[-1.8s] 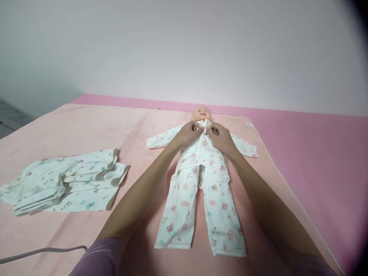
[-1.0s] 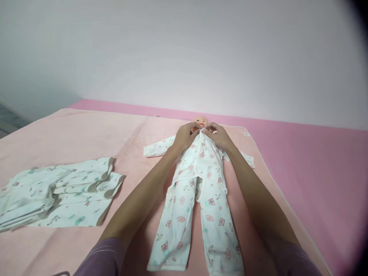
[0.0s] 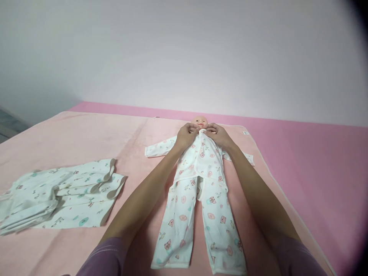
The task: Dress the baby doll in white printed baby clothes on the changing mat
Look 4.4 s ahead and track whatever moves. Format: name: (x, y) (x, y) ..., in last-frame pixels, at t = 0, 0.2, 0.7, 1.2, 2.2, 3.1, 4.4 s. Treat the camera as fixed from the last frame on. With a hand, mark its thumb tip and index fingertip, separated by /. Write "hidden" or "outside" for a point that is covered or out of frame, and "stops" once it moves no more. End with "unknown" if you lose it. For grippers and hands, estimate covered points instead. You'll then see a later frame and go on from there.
left hand: (200, 129)/(198, 129) (200, 128)/(199, 130) (200, 131)/(200, 133) (200, 133)/(200, 131) (150, 148)/(146, 150) (176, 191)/(172, 190) (170, 209)/(176, 198)
right hand: (203, 131)/(203, 129) (203, 131)/(204, 129) (203, 132)/(205, 129) (202, 132)/(205, 130) (247, 153)/(249, 156) (221, 216)/(217, 208) (233, 206)/(225, 201)

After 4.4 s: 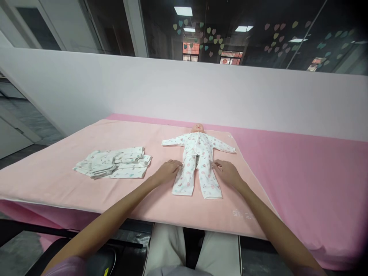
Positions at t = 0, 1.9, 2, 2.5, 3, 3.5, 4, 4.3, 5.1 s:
left hand: (180, 167)/(183, 165) (198, 140)/(197, 144) (198, 140)/(197, 144) (197, 141)/(197, 144) (198, 142)/(199, 142) (198, 140)/(199, 141) (200, 134)/(197, 137) stops
right hand: (214, 165)/(211, 165) (199, 141)/(200, 145) (200, 142)/(200, 145) (199, 141)/(200, 145) (202, 139)/(202, 140) (199, 136)/(201, 138) stops

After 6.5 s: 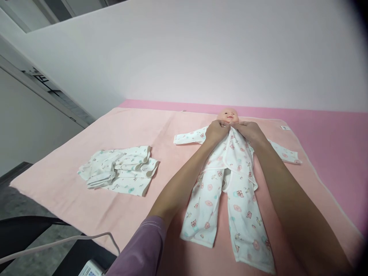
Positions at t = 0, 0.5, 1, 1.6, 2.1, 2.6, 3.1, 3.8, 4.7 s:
white baby shirt with pink print: (230, 150) (228, 149) (227, 149) (226, 142) (227, 144) (224, 142) stops
white baby pants with pink print: (224, 207) (224, 207) (224, 207) (224, 207) (224, 207) (229, 207) (230, 225) (231, 259) hidden
left hand: (230, 125)/(229, 128) (228, 124)/(228, 129) (229, 124)/(227, 128) (225, 175)/(222, 157) (175, 153)/(174, 156) (227, 144)/(215, 142) (214, 182)/(209, 167) (209, 244)/(205, 196) outside
right hand: (230, 125)/(232, 127) (231, 125)/(231, 128) (231, 123)/(234, 125) (231, 174)/(233, 161) (300, 172)/(303, 172) (234, 141)/(243, 146) (240, 183)/(247, 174) (241, 251)/(246, 207) outside

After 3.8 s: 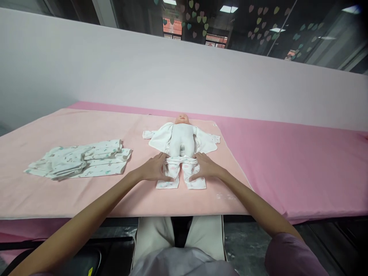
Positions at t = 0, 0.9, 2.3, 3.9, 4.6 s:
white baby pants with pink print: (182, 170) (190, 215) (205, 136) (65, 189) (65, 189)
left hand: (173, 180)/(170, 161) (176, 215)/(172, 199) (241, 61)/(217, 92) (61, 148)/(57, 150) (167, 133)/(168, 130)
right hand: (190, 181)/(193, 162) (200, 218)/(203, 197) (207, 87)/(210, 73) (176, 139)/(177, 136) (170, 134)/(170, 130)

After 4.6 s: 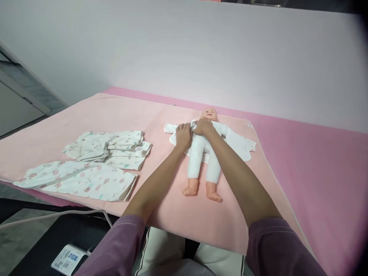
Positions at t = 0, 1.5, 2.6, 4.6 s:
baby doll: (205, 141) (209, 139) (208, 138) (331, 177)
white baby shirt with pink print: (206, 140) (211, 146) (226, 149) (209, 143)
left hand: (191, 130)/(192, 125) (226, 139)/(227, 133) (213, 127)/(215, 121) unknown
right hand: (195, 131)/(195, 126) (227, 140)/(228, 131) (245, 138)/(243, 129) (251, 158)/(256, 162)

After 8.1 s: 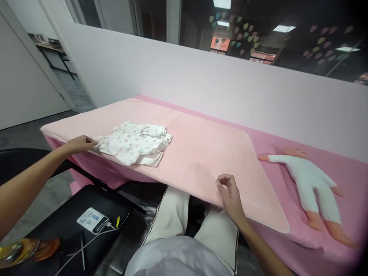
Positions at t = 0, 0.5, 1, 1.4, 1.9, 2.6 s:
white baby shirt with green print: (138, 128) (131, 129) (143, 120) (219, 130) (240, 163) (220, 159)
right hand: (219, 182)/(219, 180) (193, 182)/(192, 181) (211, 176)/(209, 176) (212, 134)/(214, 128) (238, 174)/(234, 164) (240, 159)/(243, 158)

